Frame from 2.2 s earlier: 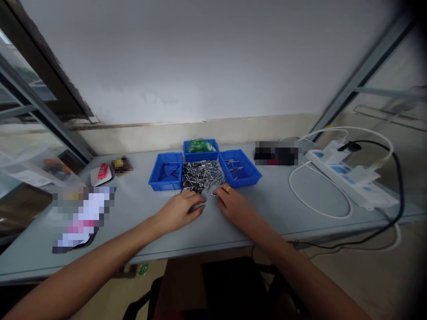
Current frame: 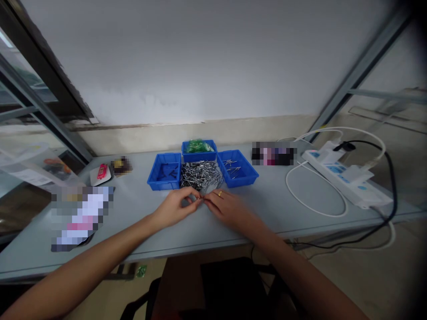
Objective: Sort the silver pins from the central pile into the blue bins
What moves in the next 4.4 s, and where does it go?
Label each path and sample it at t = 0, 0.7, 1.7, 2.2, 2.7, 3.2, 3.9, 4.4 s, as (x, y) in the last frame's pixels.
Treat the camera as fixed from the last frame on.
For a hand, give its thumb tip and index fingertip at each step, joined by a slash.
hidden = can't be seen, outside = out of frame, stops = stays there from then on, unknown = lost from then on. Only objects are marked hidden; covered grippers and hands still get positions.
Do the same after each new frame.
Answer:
right hand: (207, 202)/(206, 203) (207, 202)/(204, 201) (208, 198)/(206, 197) (208, 201)/(204, 194) (208, 200)/(205, 199) (211, 196)/(208, 195) (207, 202)/(206, 203) (206, 200)/(202, 193)

